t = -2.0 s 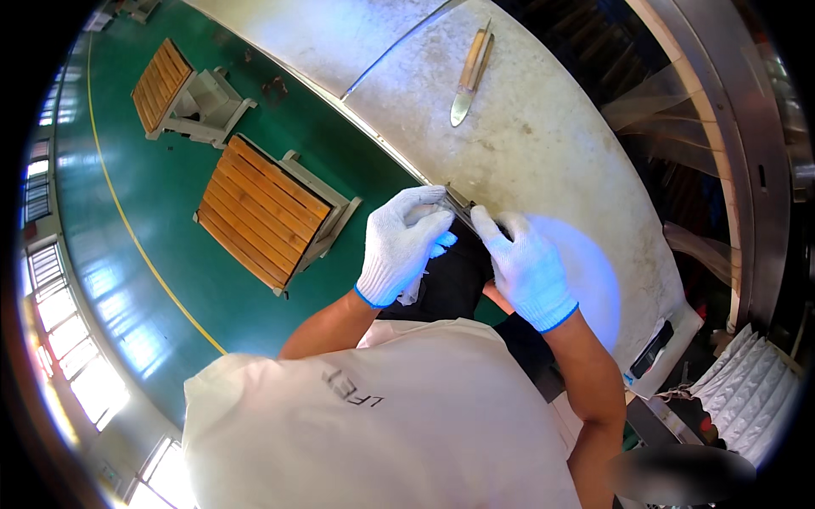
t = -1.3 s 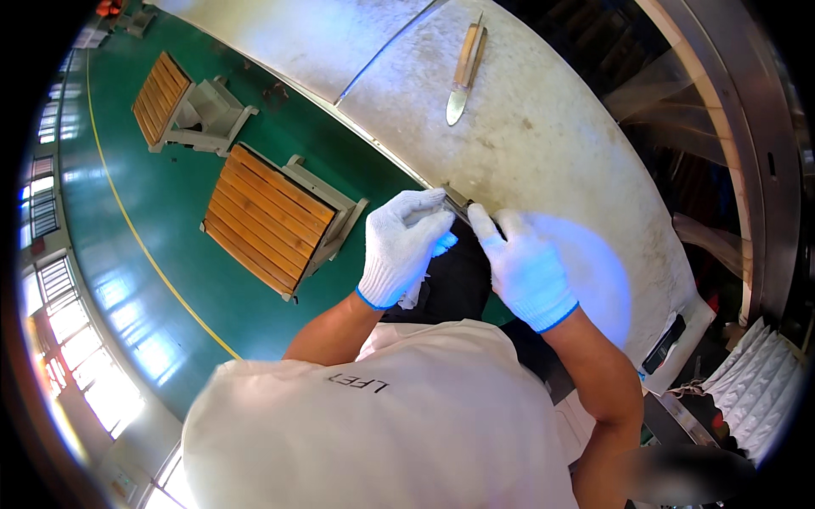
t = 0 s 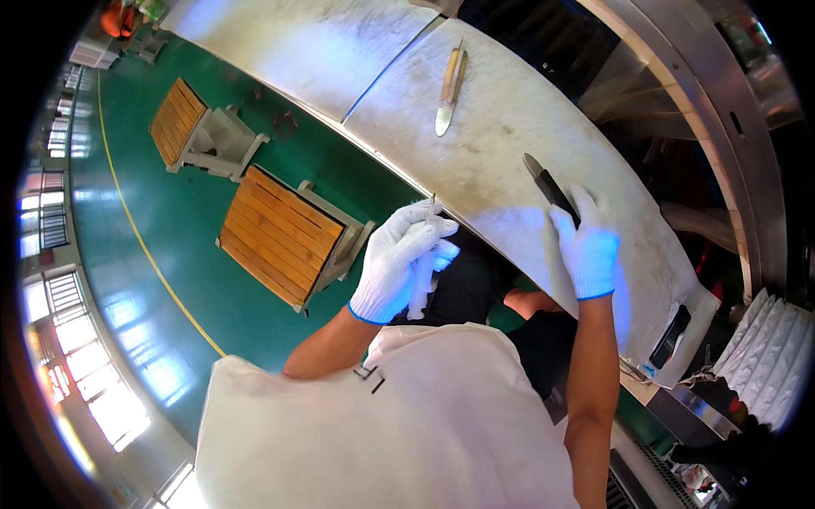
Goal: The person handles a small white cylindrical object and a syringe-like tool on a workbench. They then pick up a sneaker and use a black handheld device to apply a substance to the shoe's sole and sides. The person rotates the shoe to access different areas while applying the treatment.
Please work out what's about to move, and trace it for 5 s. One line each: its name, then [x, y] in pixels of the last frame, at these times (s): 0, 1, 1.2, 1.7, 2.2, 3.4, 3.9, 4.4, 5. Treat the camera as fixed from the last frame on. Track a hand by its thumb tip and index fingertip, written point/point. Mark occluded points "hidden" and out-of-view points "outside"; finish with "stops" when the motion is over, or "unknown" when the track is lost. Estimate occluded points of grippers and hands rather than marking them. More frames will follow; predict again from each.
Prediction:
clear plastic syringe: [424, 265] [544, 303] [543, 319] [552, 312] [568, 292] [540, 321] [533, 340] [543, 310] [548, 328]
left hand: [439, 227]/[437, 212] [571, 302]/[569, 302] [578, 318]/[576, 314] [593, 323]/[593, 318] [570, 299]/[577, 273] [567, 323]/[566, 312] [557, 332]/[553, 327] [540, 272]/[528, 274] [557, 331]/[557, 317]
right hand: [558, 213]/[573, 188] [539, 333]/[560, 308] [548, 346]/[568, 323] [552, 344]/[545, 325] [568, 338]/[555, 317] [536, 363]/[531, 342] [543, 384]/[518, 368] [544, 357]/[541, 335] [549, 349]/[577, 340]

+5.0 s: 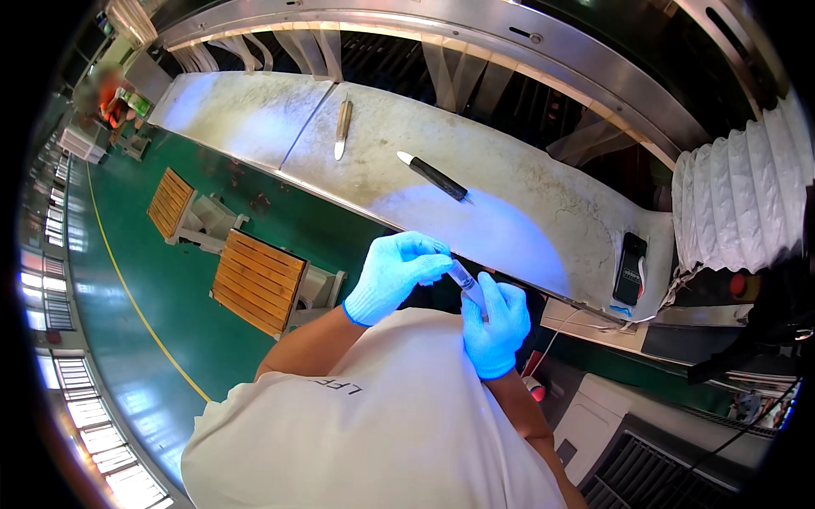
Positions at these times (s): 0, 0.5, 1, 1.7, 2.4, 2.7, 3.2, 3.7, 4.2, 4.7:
clear plastic syringe: [469, 285] [467, 290] [459, 291] [455, 291] [445, 290] [518, 261] [611, 256] [611, 256] [629, 258] [646, 260]
black-handled knife: [433, 176] [433, 176] [433, 176] [433, 176] [433, 176] [433, 176] [441, 156] stops
left hand: [443, 260]/[445, 252] [448, 267]/[450, 259] [457, 274]/[454, 262] [452, 272]/[450, 269] [444, 273]/[448, 260] [449, 216]/[450, 181] [467, 191]/[473, 167] [475, 195]/[476, 177] [446, 198]/[445, 184] [442, 199]/[441, 186]
right hand: [467, 296]/[484, 276] [455, 300]/[469, 277] [447, 295]/[450, 287] [448, 299]/[446, 287] [446, 303]/[434, 298] [527, 284]/[527, 269] [635, 279]/[650, 269] [640, 274]/[644, 274] [639, 275]/[643, 272] [641, 273]/[647, 280]

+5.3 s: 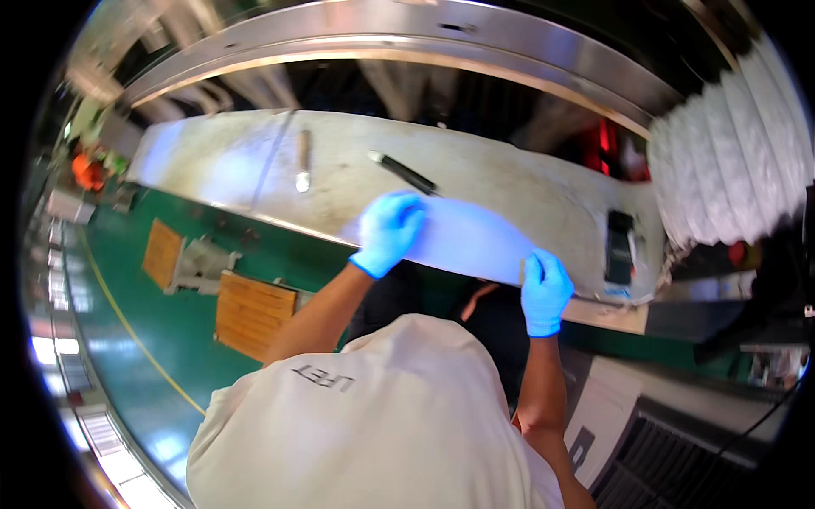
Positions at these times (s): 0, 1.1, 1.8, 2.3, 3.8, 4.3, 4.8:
black-handled knife: [404, 172] [404, 172] [404, 172] [464, 180] [574, 228] stops
wooden-handled scraper knife: [303, 160] [269, 156] [295, 154] [289, 169] stops
grey sneaker upper on a green last: hidden hidden hidden hidden hidden [477, 175] [402, 212]
left hand: [418, 212]/[416, 198] [269, 170]/[263, 166] [324, 182]/[316, 155] [456, 197]/[450, 185] [440, 221]/[433, 211] [445, 186]/[441, 170] [419, 240]/[380, 195]
right hand: [534, 257]/[538, 251] [500, 240]/[506, 231] [504, 234]/[508, 228] [504, 227]/[518, 222] [622, 143]/[623, 150] [502, 197]/[494, 198] [656, 31]/[685, 34]

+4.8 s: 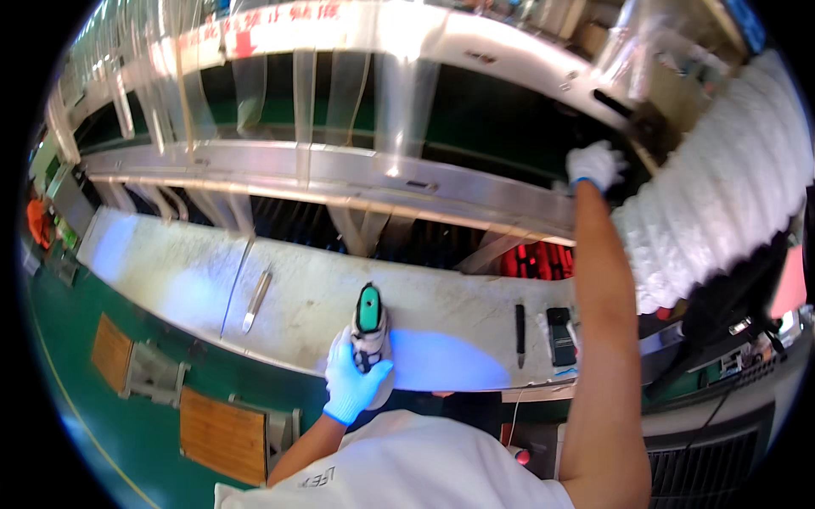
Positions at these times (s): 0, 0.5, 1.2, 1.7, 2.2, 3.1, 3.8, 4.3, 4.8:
grey sneaker upper on a green last: [371, 344] [370, 345] [367, 347] [374, 348] [398, 329] [454, 368] [447, 368] stops
black shoe sole: hidden hidden [445, 350] [447, 355] [456, 359] [461, 413] [454, 412] [449, 413] [446, 425]
left hand: [389, 367]/[349, 329] [388, 371]/[352, 330] [371, 347]/[350, 308] [376, 378]/[360, 350] [398, 368]/[408, 346] [454, 425]/[444, 409] [455, 421]/[434, 418] [447, 422]/[428, 401] [430, 420]/[436, 397]
right hand: [583, 148]/[608, 143] [578, 143]/[587, 143] [447, 406]/[458, 382] [446, 400]/[463, 374] [460, 396]/[466, 384] [465, 417]/[478, 400] [454, 415]/[472, 407] [442, 418]/[484, 383] [426, 425]/[453, 392]

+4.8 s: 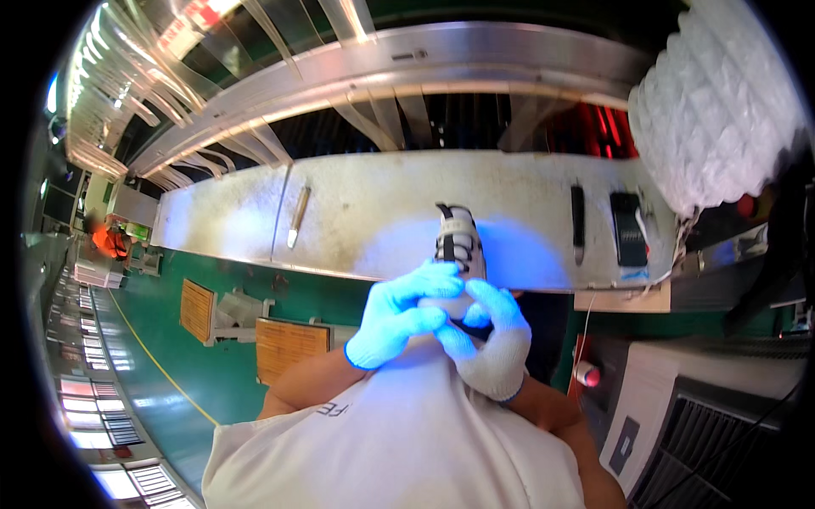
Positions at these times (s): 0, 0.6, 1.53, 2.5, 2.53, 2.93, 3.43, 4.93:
grey sneaker upper on a green last: [457, 258] [466, 244] [462, 248] [453, 253] [454, 252] [449, 248] [444, 245] [434, 236]
black shoe sole: [461, 324] [457, 317] [451, 305] [452, 306] [453, 307] [443, 298] [439, 290] [427, 274]
left hand: [440, 318]/[453, 290] [460, 290]/[470, 271] [448, 323]/[448, 275] [442, 316]/[436, 274] [442, 316]/[437, 275] [432, 312]/[430, 272] [426, 299]/[416, 263] [417, 284]/[400, 247]
right hand: [439, 323]/[466, 283] [451, 309]/[491, 265] [431, 307]/[470, 265] [427, 314]/[469, 274] [427, 316]/[467, 276] [422, 308]/[456, 265] [417, 306]/[454, 256] [408, 292]/[440, 242]

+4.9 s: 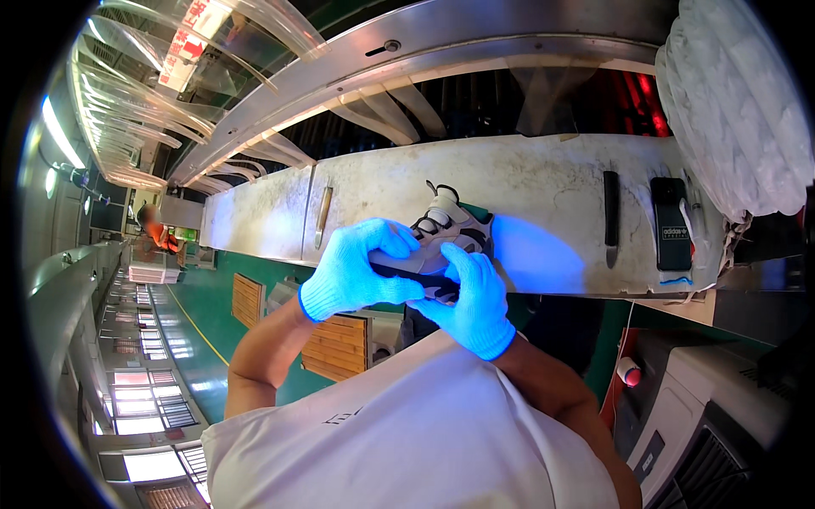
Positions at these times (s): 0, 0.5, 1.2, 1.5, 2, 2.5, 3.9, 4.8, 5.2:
grey sneaker upper on a green last: [438, 243] [434, 236] [428, 228] [431, 227] [441, 248] [433, 275] [424, 257] [435, 246] [451, 240]
black shoe sole: [430, 284] [430, 275] [422, 268] [404, 267] [432, 284] [423, 312] [426, 298] [410, 293] [417, 277]
left hand: [417, 296]/[399, 257] [410, 291]/[393, 255] [397, 273]/[402, 215] [428, 268]/[411, 232] [423, 288]/[419, 244] [421, 335]/[410, 282] [413, 308]/[406, 262] [444, 287]/[408, 254] [454, 288]/[440, 257]
right hand: [415, 300]/[444, 250] [423, 291]/[452, 242] [413, 282]/[436, 233] [411, 281]/[433, 237] [439, 295]/[470, 244] [421, 322]/[455, 271] [414, 310]/[442, 265] [414, 304]/[441, 261] [435, 301]/[462, 257]

